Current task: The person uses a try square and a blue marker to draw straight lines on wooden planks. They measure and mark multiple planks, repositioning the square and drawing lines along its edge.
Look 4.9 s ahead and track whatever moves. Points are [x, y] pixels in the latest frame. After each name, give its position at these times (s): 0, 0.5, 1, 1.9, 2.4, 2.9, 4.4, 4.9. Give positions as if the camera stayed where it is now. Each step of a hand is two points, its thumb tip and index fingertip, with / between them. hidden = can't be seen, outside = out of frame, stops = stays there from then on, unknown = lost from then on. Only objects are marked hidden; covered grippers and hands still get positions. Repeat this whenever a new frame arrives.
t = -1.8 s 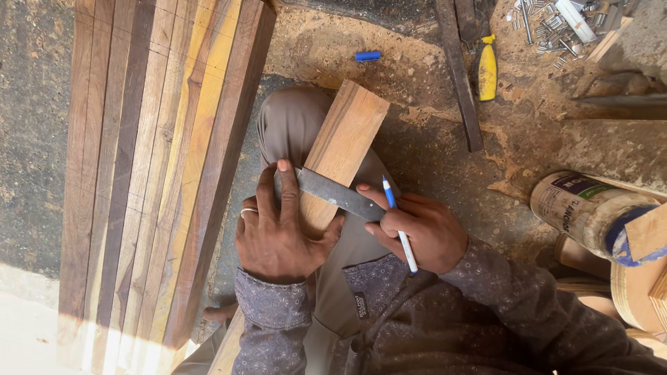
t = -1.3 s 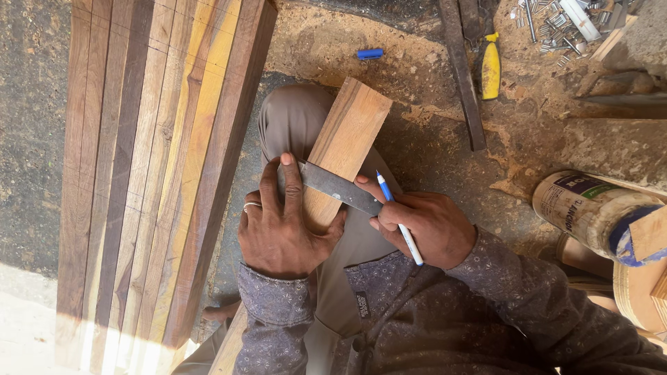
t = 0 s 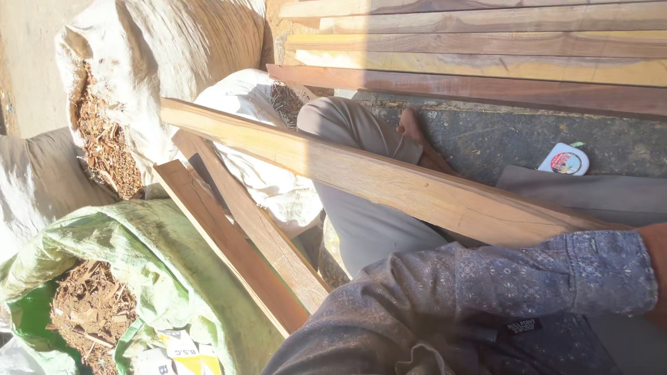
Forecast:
light brown wooden plank: hidden hidden [394, 191] outside outside outside stops

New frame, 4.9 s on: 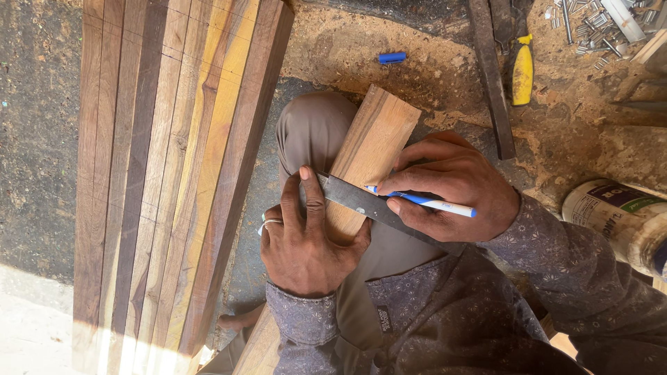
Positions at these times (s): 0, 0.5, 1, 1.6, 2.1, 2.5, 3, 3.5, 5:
blue and white marker pen: [422, 201] [423, 201] [425, 202] [419, 203] [444, 189] [452, 186] [451, 184] [390, 182] [494, 152]
metal try square: [373, 206] [372, 207] [374, 207] [373, 206] [384, 202] [385, 201] [386, 204] [367, 199] [412, 165]
light brown wooden plank: [362, 167] [361, 166] [363, 166] [364, 165] [364, 162] [364, 161] [365, 164] [348, 212] [374, 176]
left hand: [363, 221]/[305, 164] [363, 222]/[304, 166] [365, 222]/[305, 166] [365, 221]/[308, 164] [366, 216]/[308, 158] [366, 212]/[309, 157] [365, 212]/[309, 159] [363, 212]/[309, 157] [389, 179]/[334, 111]
right hand: [394, 209]/[383, 190] [394, 210]/[383, 191] [395, 210]/[384, 191] [387, 213]/[377, 194] [411, 198]/[405, 181] [416, 193]/[410, 173] [415, 193]/[409, 173] [362, 194]/[350, 172] [455, 160]/[452, 137]

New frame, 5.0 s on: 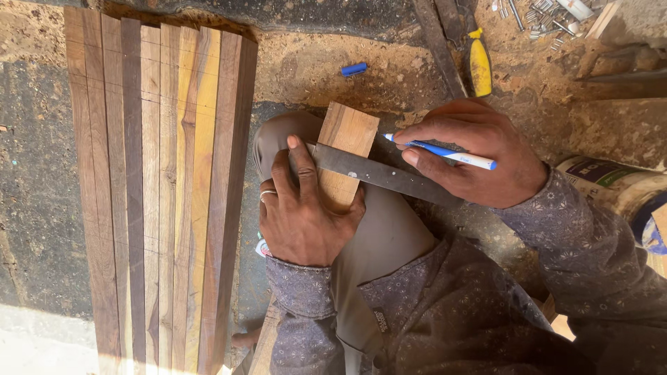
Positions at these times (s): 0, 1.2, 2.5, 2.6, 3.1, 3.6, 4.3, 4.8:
blue and white marker pen: [441, 151] [432, 160] [371, 131] [374, 133] [393, 83] [364, 95] [428, 130] [438, 190]
metal try square: [373, 173] [368, 170] [373, 164] [373, 163] [374, 184] [376, 210] [407, 184] [380, 180]
light brown wooden plank: [339, 187] [339, 188] [344, 180] [344, 180] [335, 198] [338, 166] [345, 190] [339, 192]
left hand: [356, 189]/[290, 134] [353, 187]/[289, 134] [356, 181]/[293, 123] [356, 182]/[292, 123] [365, 199]/[287, 145] [328, 204]/[298, 166] [369, 191]/[304, 147] [354, 190]/[297, 149]
right hand: [407, 163]/[401, 143] [400, 178]/[393, 166] [350, 146]/[333, 129] [356, 148]/[341, 133] [364, 95]/[366, 86] [367, 91]/[355, 93] [396, 167]/[418, 145] [418, 217]/[424, 202]

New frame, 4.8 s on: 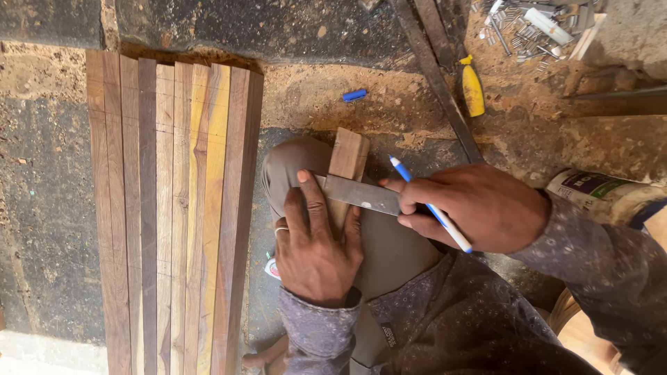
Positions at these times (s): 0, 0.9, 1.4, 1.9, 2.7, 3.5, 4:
blue and white marker pen: [431, 205] [437, 203] [440, 206] [402, 169] [414, 190] [431, 180] [428, 179]
metal try square: [377, 198] [379, 195] [379, 198] [401, 203] [379, 197] [393, 228] [392, 232]
light brown wooden plank: [339, 210] [341, 211] [340, 211] [343, 210] [342, 207] [332, 235] [331, 238]
left hand: [353, 208]/[299, 171] [352, 208]/[300, 166] [353, 209]/[301, 168] [353, 206]/[301, 167] [349, 203]/[300, 165] [346, 233]/[293, 196] [348, 232]/[297, 198]
right hand: [414, 232]/[419, 217] [412, 228]/[413, 211] [415, 229]/[415, 213] [381, 178]/[366, 154] [384, 204]/[381, 189] [410, 201]/[396, 178] [410, 201]/[396, 180]

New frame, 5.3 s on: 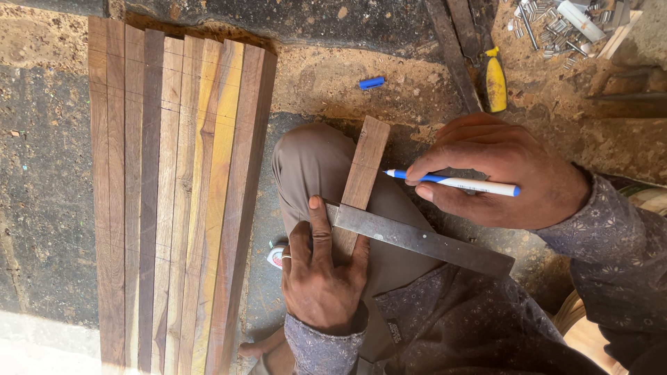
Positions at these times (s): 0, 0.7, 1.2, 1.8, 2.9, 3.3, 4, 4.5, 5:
blue and white marker pen: [453, 182] [392, 204] [432, 210] [364, 153] [390, 187] [372, 165] [370, 160] [397, 121] [333, 271]
metal try square: [411, 239] [412, 237] [407, 234] [383, 315] [406, 331] stops
light brown wooden plank: [345, 240] [311, 259] [275, 277] outside outside outside outside outside outside
left hand: [363, 235]/[311, 196] [363, 231]/[313, 195] [360, 231]/[310, 191] [340, 315]/[311, 302] outside outside/[269, 373] [310, 371]/[273, 370] [323, 369]/[268, 373] outside
right hand: [429, 205]/[415, 182] [373, 224]/[357, 204] [409, 232]/[399, 217] [354, 176]/[336, 154] [365, 201]/[357, 186] [362, 197]/[355, 186] [356, 189]/[347, 178] [382, 133]/[372, 127] [317, 272]/[308, 251]

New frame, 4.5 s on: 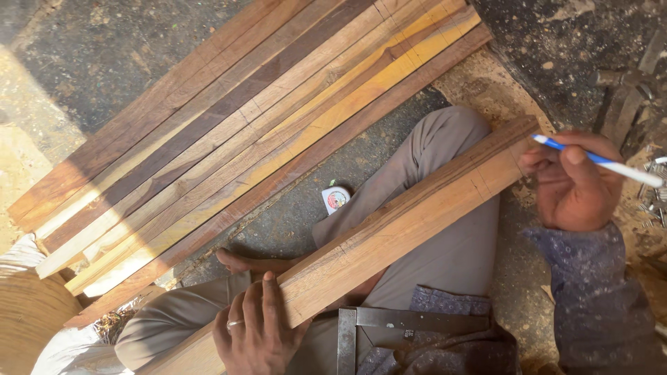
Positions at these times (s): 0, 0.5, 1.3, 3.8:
blue and white marker pen: [596, 159] [446, 227] [432, 208] hidden
light brown wooden plank: [333, 266] [148, 306] outside outside
left hand: [317, 305]/[266, 274] [223, 289]/[154, 244] [120, 70]/[55, 20] outside
right hand: [573, 158]/[558, 149] [435, 218]/[430, 196] [421, 217]/[418, 207] [435, 211]/[435, 192]

